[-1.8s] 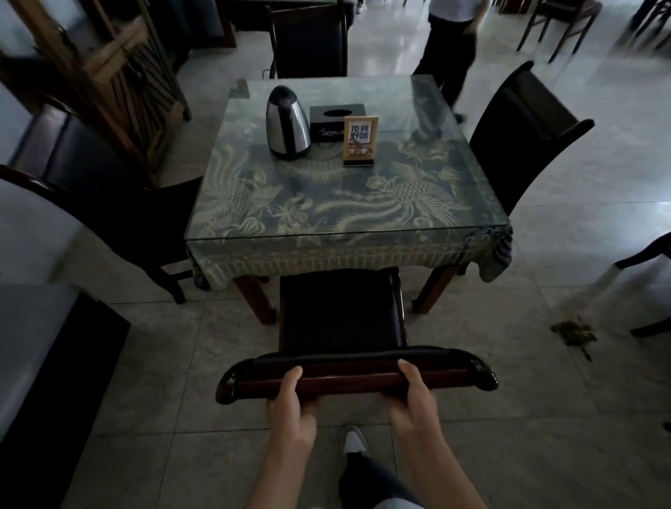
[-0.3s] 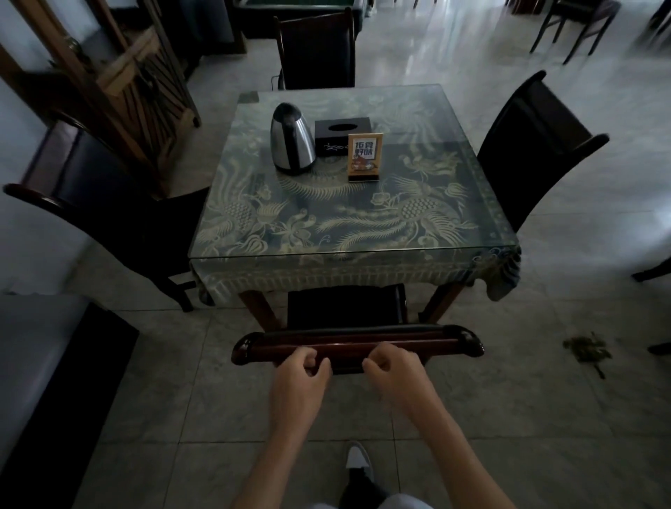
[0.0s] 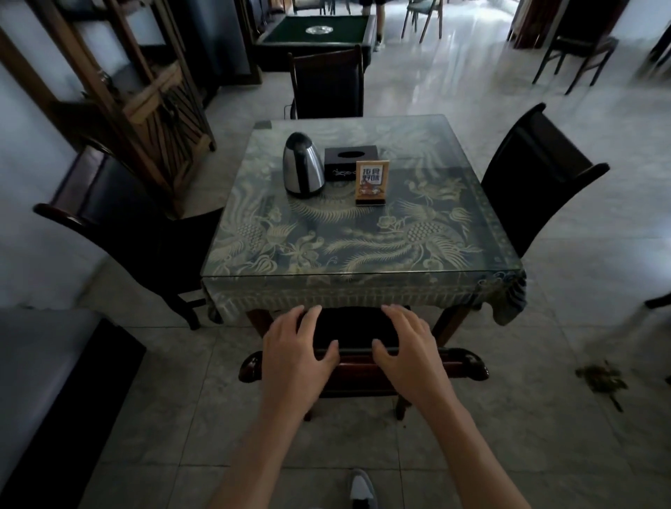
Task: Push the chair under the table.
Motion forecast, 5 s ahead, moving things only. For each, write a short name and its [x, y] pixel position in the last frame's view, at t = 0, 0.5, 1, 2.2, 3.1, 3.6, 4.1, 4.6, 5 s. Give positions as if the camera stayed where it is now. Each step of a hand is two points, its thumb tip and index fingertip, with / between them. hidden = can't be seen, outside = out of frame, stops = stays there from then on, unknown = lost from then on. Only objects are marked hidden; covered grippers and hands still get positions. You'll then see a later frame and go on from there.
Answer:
left hand: [335, 341]/[316, 307] [321, 311]/[290, 268] [204, 300]/[175, 270] outside [44, 132]/[40, 110] [68, 118]/[80, 97] [76, 120]/[96, 103] [57, 128]/[78, 111] [70, 155]/[64, 158]
right hand: [374, 339]/[384, 305] [348, 310]/[365, 263] [227, 295]/[239, 255] [2, 193]/[10, 164] [48, 138]/[69, 122] [73, 130]/[93, 119] [82, 134]/[98, 127] [59, 141]/[70, 137] [57, 174]/[51, 171]

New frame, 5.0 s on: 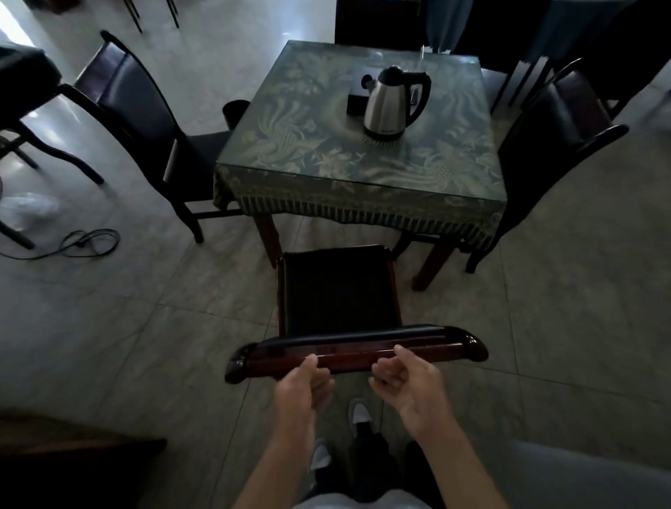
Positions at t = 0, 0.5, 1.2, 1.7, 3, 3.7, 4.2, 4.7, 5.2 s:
dark wooden chair with black padding: [346, 327] [346, 329] [342, 327] [334, 314] [349, 281] stops
left hand: [315, 360]/[321, 371] [301, 337]/[307, 345] [301, 342]/[299, 338] [276, 310]/[278, 310] [305, 253]/[304, 252] [306, 255]/[306, 263] [318, 242]/[307, 225] [302, 209]/[282, 183] [194, 193]/[173, 170]
right hand: [392, 350]/[386, 362] [406, 328]/[397, 340] [391, 335]/[396, 330] [363, 318]/[368, 317] [381, 263]/[386, 264] [380, 265]/[372, 275] [365, 241]/[370, 235] [334, 213]/[349, 185] [217, 193]/[229, 161]

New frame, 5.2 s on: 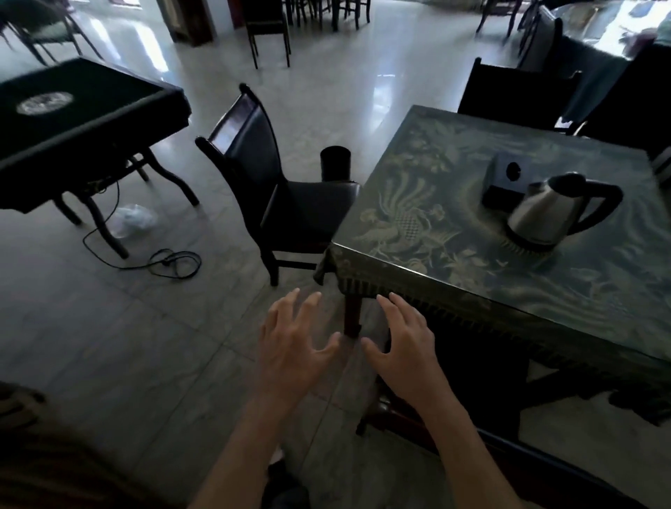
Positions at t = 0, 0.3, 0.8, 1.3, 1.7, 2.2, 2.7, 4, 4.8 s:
dark wooden chair with black padding: [273, 194] [273, 194] [273, 194] [273, 194] [273, 194] [273, 194] [273, 194] [273, 194] [277, 172]
left hand: [337, 336]/[315, 296] [217, 271]/[204, 242] [161, 207]/[144, 184] [145, 134]/[134, 120] [129, 110]/[125, 102] [142, 84]/[143, 77] [214, 75]/[221, 63] [238, 101]/[236, 110] [248, 111]/[252, 116]
right hand: [362, 338]/[381, 294] [249, 281]/[270, 244] [186, 210]/[203, 183] [159, 140]/[173, 119] [147, 117]/[160, 98] [154, 95]/[168, 80] [221, 77]/[239, 71] [217, 122]/[210, 121] [227, 129]/[231, 142]

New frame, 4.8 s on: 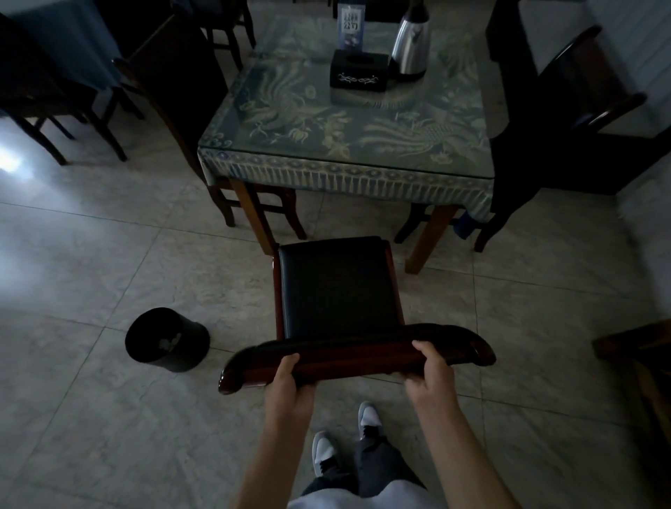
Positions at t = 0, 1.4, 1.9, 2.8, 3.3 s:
dark wooden chair with black padding: [344, 320] [347, 246] [347, 224] [340, 202] [334, 183]
left hand: [300, 356]/[299, 352] [298, 236]/[295, 236] [303, 207]/[302, 210] [300, 188]/[299, 193] [311, 184]/[312, 191]
right hand: [407, 343]/[413, 337] [387, 243]/[392, 245] [386, 213]/[391, 219] [383, 200]/[382, 207] [358, 184]/[356, 189]

